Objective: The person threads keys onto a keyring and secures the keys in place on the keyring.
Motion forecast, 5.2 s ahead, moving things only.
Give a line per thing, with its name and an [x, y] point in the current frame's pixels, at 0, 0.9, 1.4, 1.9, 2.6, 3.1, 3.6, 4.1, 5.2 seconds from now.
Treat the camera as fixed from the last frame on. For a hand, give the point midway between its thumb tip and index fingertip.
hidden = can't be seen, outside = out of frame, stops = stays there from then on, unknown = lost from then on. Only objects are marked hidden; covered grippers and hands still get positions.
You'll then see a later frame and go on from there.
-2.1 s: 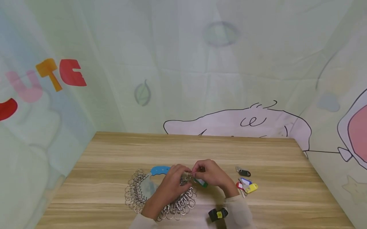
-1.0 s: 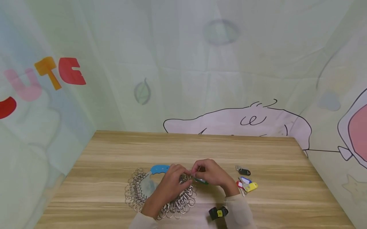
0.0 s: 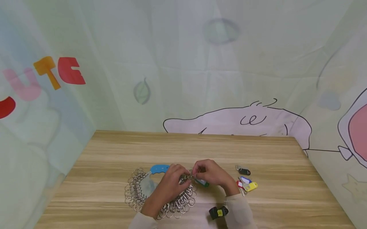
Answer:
left hand: [184, 177] [186, 177] [186, 179] [185, 178] [184, 177] [187, 184] [188, 187] [186, 186] [188, 182]
right hand: [187, 174] [188, 173] [186, 173] [191, 173] [194, 176] [212, 160] [220, 157] [221, 157] [233, 177]

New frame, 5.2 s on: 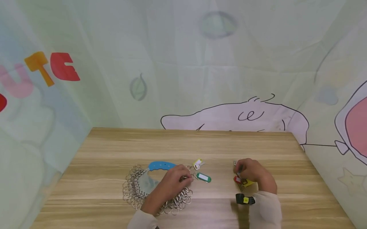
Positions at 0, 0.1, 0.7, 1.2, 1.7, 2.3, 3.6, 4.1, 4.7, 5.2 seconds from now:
key with red tag: [237, 180] [237, 180] [233, 175] [231, 163] [239, 153] [229, 156] [202, 181] [201, 181] [200, 179] [195, 175]
right hand: [231, 173] [230, 175] [227, 169] [229, 155] [231, 145] [220, 147] [186, 174] [185, 175] [184, 172] [183, 175]

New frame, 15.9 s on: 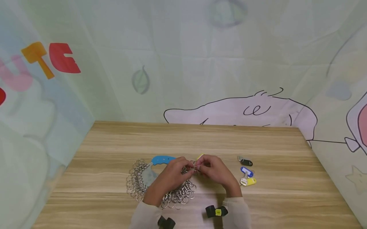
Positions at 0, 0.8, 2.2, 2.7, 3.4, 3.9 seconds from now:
left hand: [187, 169] [187, 168] [188, 168] [187, 168] [188, 186] [189, 187]
right hand: [190, 166] [190, 166] [194, 173] [196, 178] [213, 154] [233, 141]

